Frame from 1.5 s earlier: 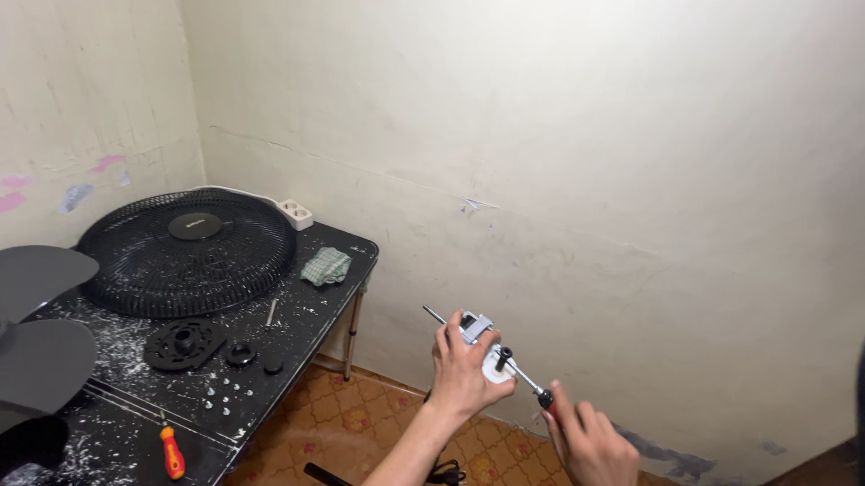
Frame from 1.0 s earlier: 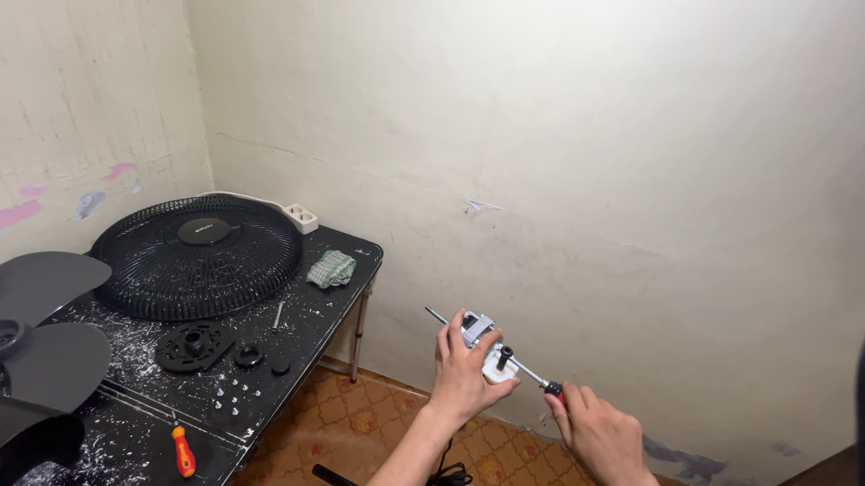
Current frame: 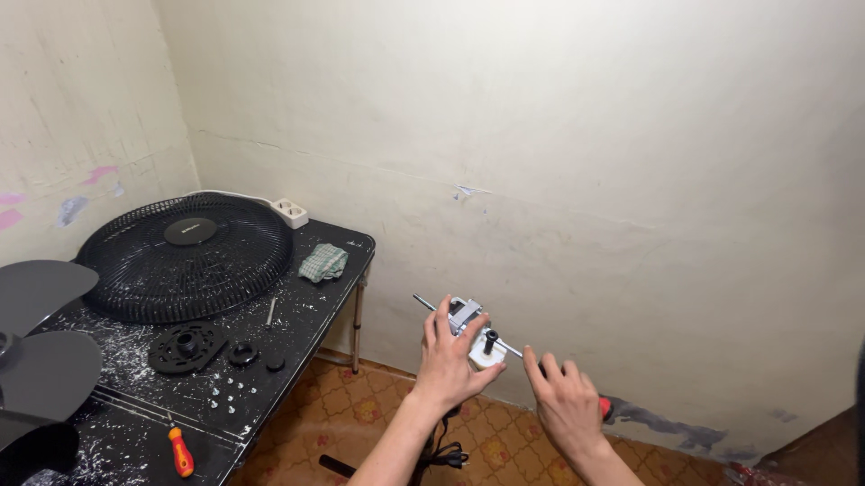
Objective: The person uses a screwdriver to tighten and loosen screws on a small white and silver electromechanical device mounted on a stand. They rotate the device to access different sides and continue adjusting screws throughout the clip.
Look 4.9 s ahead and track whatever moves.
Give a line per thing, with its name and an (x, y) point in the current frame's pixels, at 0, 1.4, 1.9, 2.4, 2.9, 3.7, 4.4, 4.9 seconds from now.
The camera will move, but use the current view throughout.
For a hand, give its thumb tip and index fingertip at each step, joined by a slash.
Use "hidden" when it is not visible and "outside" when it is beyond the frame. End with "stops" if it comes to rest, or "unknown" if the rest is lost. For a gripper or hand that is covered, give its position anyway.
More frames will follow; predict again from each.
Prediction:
red and black screwdriver: (547, 370) (514, 352) (504, 360) (512, 344) (505, 340) (457, 438) (295, 320) (274, 317)
white and silver fan motor on a stand: (470, 324) (456, 303) (456, 303) (456, 303) (456, 303) (471, 336) (469, 346) (470, 353)
left hand: (501, 369)/(485, 317) (502, 343)/(509, 343) (479, 334)/(493, 331) (498, 339)/(502, 327) (507, 341)/(515, 337) (465, 445)/(487, 428) (304, 329)/(288, 319) (281, 329)/(265, 328)
right hand: (541, 381)/(529, 346) (518, 370)/(523, 327) (515, 391)/(525, 366) (529, 363)/(539, 338) (522, 378)/(524, 351) (492, 364)/(493, 340) (467, 394)/(489, 367) (466, 402)/(501, 369)

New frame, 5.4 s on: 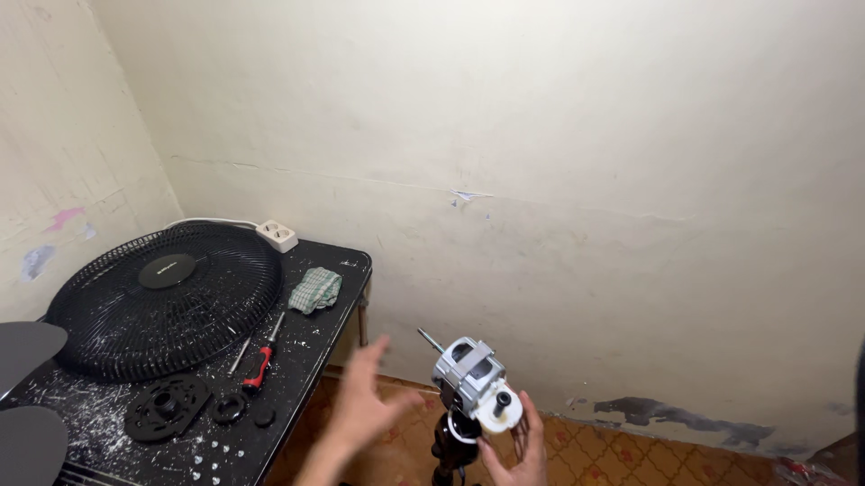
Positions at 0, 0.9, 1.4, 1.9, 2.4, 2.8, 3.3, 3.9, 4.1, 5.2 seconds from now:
small orange and red screwdriver: outside outside outside outside outside outside outside outside outside (626, 474)
white and silver fan motor on a stand: (474, 375) (471, 391) (480, 385) (482, 387) (503, 389) (511, 400) (517, 403) (505, 387) (504, 389) (529, 418)
left hand: (417, 395)/(380, 336) (491, 460)/(411, 360) (487, 441)/(471, 406) (454, 433)/(445, 378) (490, 429)/(523, 396) (497, 424)/(532, 384) (506, 432)/(536, 394) (308, 465)/(296, 443) outside (550, 462)/(524, 407)
right hand: (484, 441)/(524, 393) (501, 413)/(486, 446) (509, 413)/(485, 450) (512, 412)/(489, 433) (520, 407)/(494, 427) (497, 438)/(530, 390) (511, 442)/(532, 398) (517, 426)/(536, 382) (518, 427)/(537, 384) (626, 465)/(603, 474)

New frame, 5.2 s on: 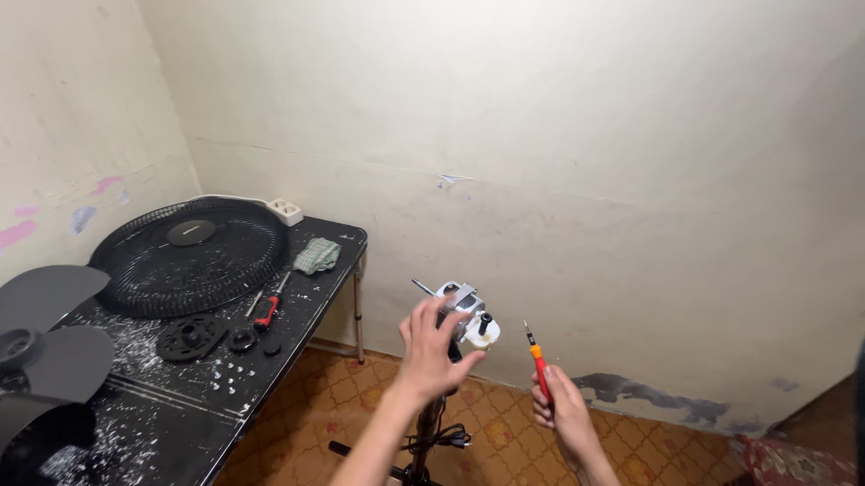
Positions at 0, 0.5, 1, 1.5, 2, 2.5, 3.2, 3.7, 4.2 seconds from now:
small orange and red screwdriver: (541, 367) (517, 341) (514, 342) (514, 338) (522, 334) (517, 328) (521, 334) (512, 326) (511, 318)
left hand: (485, 358)/(467, 318) (483, 358)/(485, 312) (481, 348)/(485, 313) (484, 323)/(485, 298) (485, 322)/(480, 301) (486, 322)/(488, 298) (486, 320)/(486, 298) (485, 320)/(489, 304) (476, 332)/(487, 307)
right hand: (547, 371)/(531, 380) (530, 341)/(514, 347) (529, 346)/(513, 354) (531, 344)/(515, 351) (537, 340)/(524, 348) (523, 342)/(519, 338) (524, 342)/(521, 337) (515, 334)/(520, 330) (514, 330)/(520, 320)

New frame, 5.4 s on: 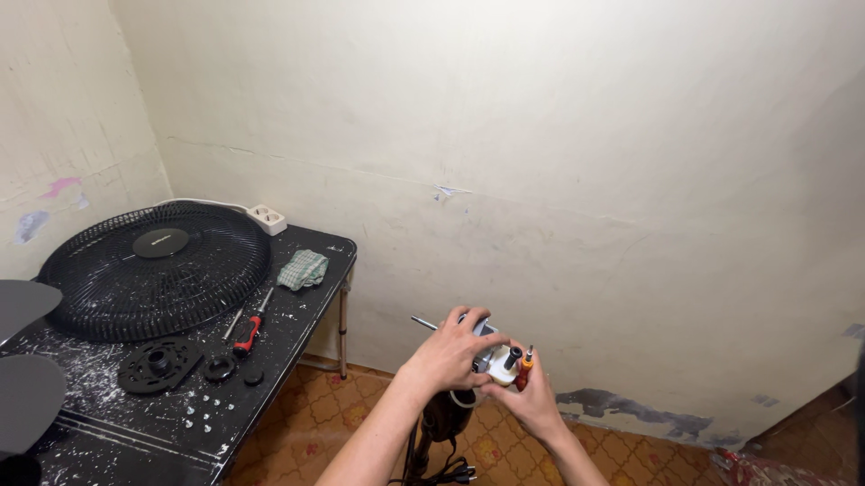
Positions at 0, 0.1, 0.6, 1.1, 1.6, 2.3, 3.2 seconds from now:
small orange and red screwdriver: (524, 370) (526, 366) (535, 371) (535, 372) (549, 388) (500, 400) (474, 408)
white and silver fan motor on a stand: (485, 344) (484, 343) (491, 345) (486, 347) (477, 337) (467, 348) (449, 355)
left hand: (484, 380)/(505, 339) (483, 382)/(503, 341) (487, 391)/(509, 346) (482, 393)/(506, 346) (483, 390)/(477, 318) (489, 403)/(473, 353) (471, 414)/(454, 370)
right hand: (485, 385)/(506, 341) (487, 379)/(501, 348) (501, 382)/(513, 357) (504, 386)/(522, 370) (517, 387)/(531, 381) (476, 394)/(482, 385) (458, 410)/(456, 404)

